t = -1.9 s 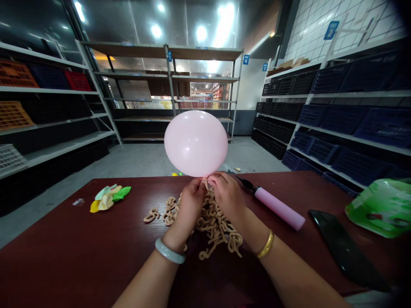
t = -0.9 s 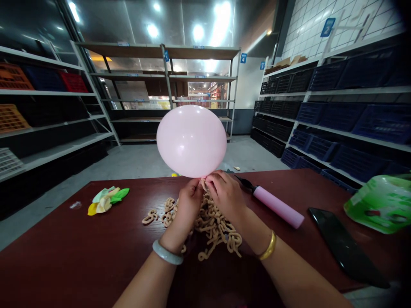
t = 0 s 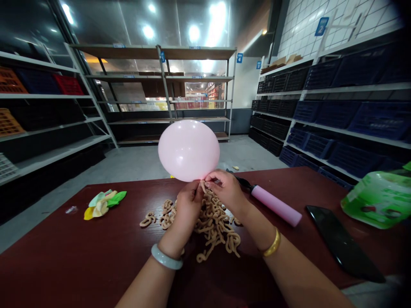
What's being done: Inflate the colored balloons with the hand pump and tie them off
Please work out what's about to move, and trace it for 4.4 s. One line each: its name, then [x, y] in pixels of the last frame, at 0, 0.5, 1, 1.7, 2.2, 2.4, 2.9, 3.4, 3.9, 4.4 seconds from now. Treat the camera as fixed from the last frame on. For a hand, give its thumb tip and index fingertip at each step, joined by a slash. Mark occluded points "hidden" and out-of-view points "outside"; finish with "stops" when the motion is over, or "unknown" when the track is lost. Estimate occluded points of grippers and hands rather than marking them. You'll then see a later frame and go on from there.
pink balloon: [189, 151] [189, 147] [190, 150] [190, 151] [191, 149] [192, 151] [188, 149] [187, 153] [192, 155] [205, 150]
left hand: [203, 184]/[207, 185] [203, 182]/[207, 184] [204, 184]/[208, 184] [203, 184]/[207, 184] [205, 186]/[209, 185] [205, 183]/[209, 184] [204, 185]/[207, 184] [216, 187]/[217, 195] [208, 185]/[210, 188] [202, 186]/[204, 185]
right hand: [207, 181]/[207, 183] [207, 182]/[203, 185] [208, 182]/[208, 183] [207, 182]/[204, 186] [208, 182]/[206, 183] [209, 181]/[208, 181] [208, 180]/[206, 180] [221, 171]/[219, 177] [205, 183]/[205, 186] [208, 170]/[211, 177]

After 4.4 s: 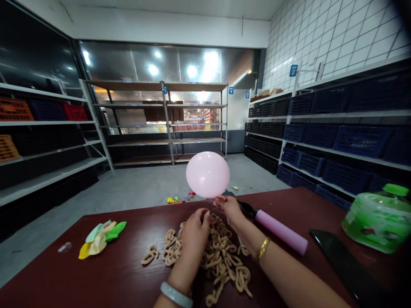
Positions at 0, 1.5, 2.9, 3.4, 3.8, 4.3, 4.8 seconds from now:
pink balloon: [208, 175] hidden hidden [190, 199] stops
green balloon: [116, 230] [126, 234] [186, 206] [173, 209] [181, 206] [185, 207] [189, 206]
pink and black hand pump: [274, 227] [274, 227] [264, 220] [219, 227] [223, 227] [227, 225] [231, 223]
right hand: [213, 195]/[216, 203] [126, 218]/[134, 220] [263, 229]/[264, 210] [215, 232]/[216, 216] [219, 234]/[218, 218] [221, 233]/[222, 218] [223, 231]/[222, 214]

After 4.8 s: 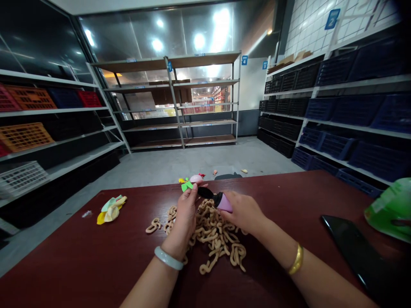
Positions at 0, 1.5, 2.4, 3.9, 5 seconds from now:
green balloon: [186, 186] [185, 188] [159, 189] [147, 176] [158, 184]
pink and black hand pump: [226, 204] [228, 203] [208, 213] [218, 212] [231, 208]
left hand: [196, 184]/[201, 182] [198, 186]/[200, 188] [171, 181]/[174, 183] [165, 181]/[181, 183] [182, 183]/[186, 187]
right hand: [220, 210]/[221, 195] [221, 212]/[220, 196] [215, 225]/[210, 200] [224, 223]/[214, 204] [240, 221]/[226, 202]

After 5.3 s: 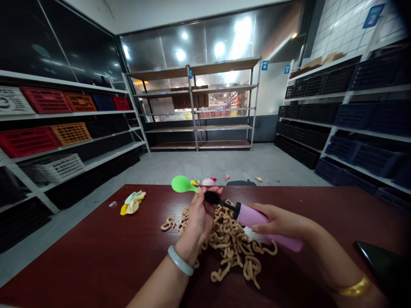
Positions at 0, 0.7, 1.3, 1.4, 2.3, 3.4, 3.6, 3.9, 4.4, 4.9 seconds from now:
green balloon: [181, 184] [177, 182] [153, 181] [155, 182] [155, 180] [159, 177] [142, 180] [161, 179] [175, 181] [148, 182]
pink and black hand pump: [249, 216] [234, 218] [234, 212] [236, 212] [235, 215] [235, 213] [238, 213] [239, 215] [234, 214] [246, 213]
left hand: [204, 187]/[207, 191] [198, 187]/[202, 193] [174, 181]/[178, 186] [177, 182]/[182, 187] [178, 182]/[181, 186] [185, 183]/[187, 187] [172, 182]/[175, 185] [190, 186]/[193, 190] [202, 189]/[202, 193] [177, 181]/[180, 187]
right hand: [253, 231]/[240, 211] [238, 234]/[227, 206] [241, 227]/[234, 203] [240, 223]/[237, 203] [236, 226]/[236, 210] [235, 226]/[237, 210] [240, 226]/[242, 214] [239, 226]/[241, 214] [234, 226]/[234, 208] [247, 225]/[249, 217]

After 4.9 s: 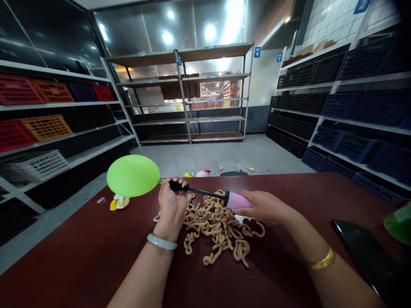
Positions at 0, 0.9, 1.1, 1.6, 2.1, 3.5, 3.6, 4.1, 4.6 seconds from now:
green balloon: [134, 176] [140, 173] [128, 176] [164, 179] [124, 171] [126, 169] [140, 171] [147, 173] [125, 183]
pink and black hand pump: [236, 201] [230, 204] [233, 204] [232, 204] [224, 205] [233, 202] [233, 203] [226, 205] [232, 202]
left hand: [166, 175]/[169, 180] [171, 176]/[176, 181] [161, 176]/[166, 180] [195, 184]/[199, 188] [163, 177]/[167, 181] [169, 176]/[174, 179] [181, 178]/[185, 182] [193, 181]/[195, 186] [161, 176]/[167, 180]
right hand: [236, 213]/[238, 205] [230, 216]/[231, 204] [235, 215]/[235, 206] [230, 215]/[233, 207] [225, 218]/[230, 203] [231, 210]/[238, 202] [230, 210]/[237, 202] [223, 214]/[228, 202] [228, 211]/[235, 202]

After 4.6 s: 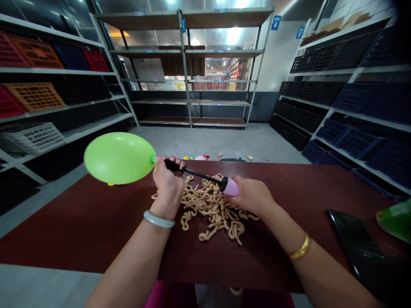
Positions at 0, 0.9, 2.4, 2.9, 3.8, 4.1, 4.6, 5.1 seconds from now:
green balloon: [120, 158] [122, 141] [117, 164] [121, 158] [160, 140] [117, 147] [112, 158] [152, 140]
left hand: [159, 155]/[166, 159] [161, 151]/[168, 158] [181, 159]/[184, 164] [190, 159]/[190, 164] [201, 165]/[203, 170] [178, 155]/[183, 161] [170, 153]/[176, 160] [198, 163]/[200, 169]
right hand: [227, 195]/[234, 187] [227, 195]/[234, 187] [228, 194]/[233, 186] [221, 194]/[225, 184] [226, 195]/[230, 184] [224, 195]/[227, 183] [230, 195]/[235, 185] [223, 197]/[226, 183]

